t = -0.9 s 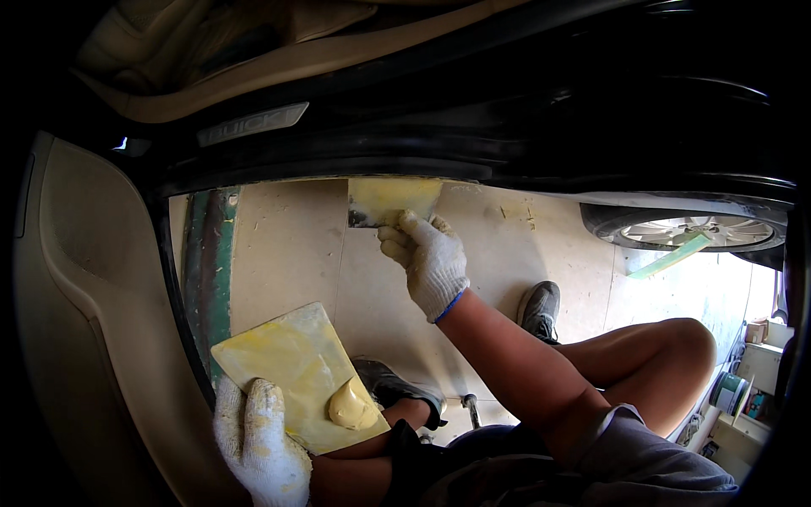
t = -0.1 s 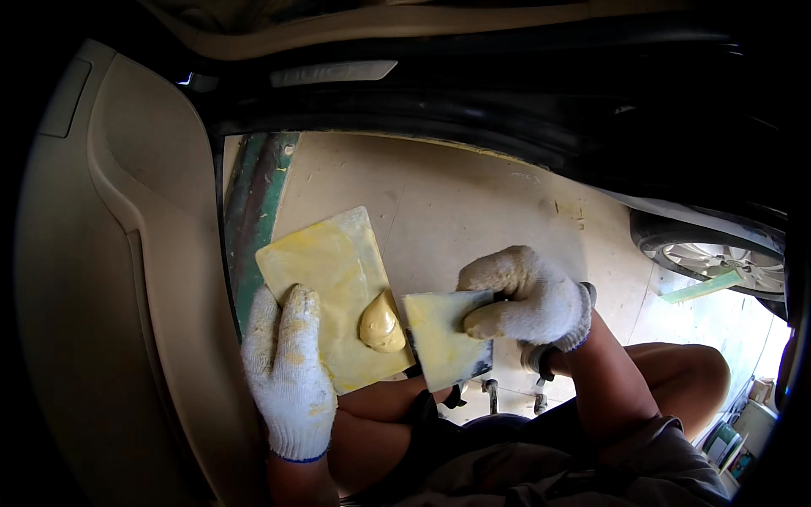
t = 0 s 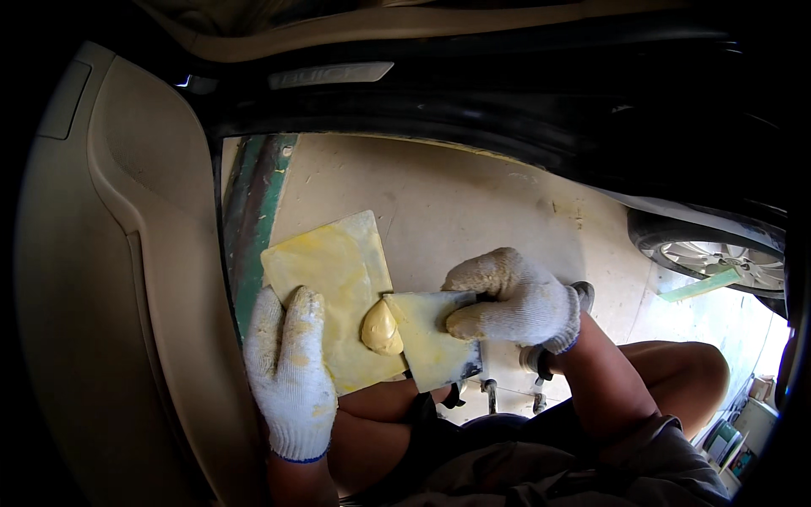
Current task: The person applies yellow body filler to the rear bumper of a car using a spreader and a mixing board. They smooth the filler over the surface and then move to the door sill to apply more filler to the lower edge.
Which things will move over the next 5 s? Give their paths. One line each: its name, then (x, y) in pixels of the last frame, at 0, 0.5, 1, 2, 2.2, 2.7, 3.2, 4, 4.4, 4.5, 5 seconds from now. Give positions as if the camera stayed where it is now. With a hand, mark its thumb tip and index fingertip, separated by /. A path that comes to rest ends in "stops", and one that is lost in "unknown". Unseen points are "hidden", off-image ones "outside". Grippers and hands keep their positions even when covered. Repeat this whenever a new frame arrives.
filler spreader blade: (435, 337) (450, 200) (457, 169) (433, 164) (431, 167) (402, 164) (398, 160) (414, 287) (380, 170) (379, 160) (379, 156)
yellow mixing board with filler: (336, 303) (323, 300) (331, 303) (337, 304) (337, 305) (337, 302) (334, 303) (320, 299) (315, 294) (316, 297) (323, 299)
left hand: (301, 295)/(310, 282) (279, 302)/(283, 280) (286, 305)/(286, 275) (301, 308)/(302, 282) (300, 309)/(300, 284) (300, 309)/(302, 281) (301, 309)/(302, 283) (286, 301)/(290, 280) (282, 302)/(284, 280) (283, 304)/(285, 281) (291, 308)/(294, 283)
right hand: (456, 327)/(445, 319) (469, 209)/(457, 214) (474, 182)/(463, 181) (449, 177)/(438, 175) (447, 181)/(436, 180) (416, 177)/(408, 177) (413, 176)/(402, 175) (427, 271)/(422, 275) (394, 180)/(383, 182) (392, 172)/(382, 172) (393, 169)/(384, 168)

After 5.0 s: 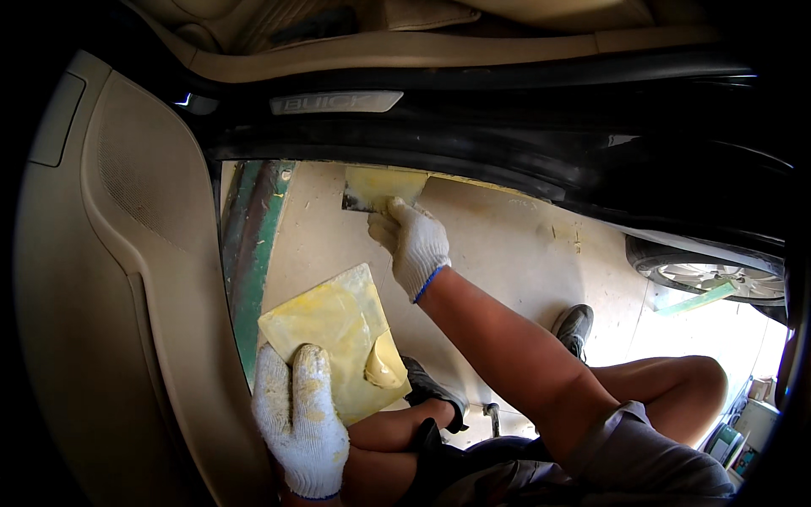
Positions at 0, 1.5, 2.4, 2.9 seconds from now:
filler spreader blade: (381, 188) (355, 186) stops
left hand: (305, 356)/(305, 328) (314, 365)/(311, 336) (324, 369)/(321, 344) (322, 374)/(318, 343)
right hand: (396, 201)/(386, 200) (367, 196)/(358, 197) (371, 192)/(361, 194) (375, 194)/(363, 197)

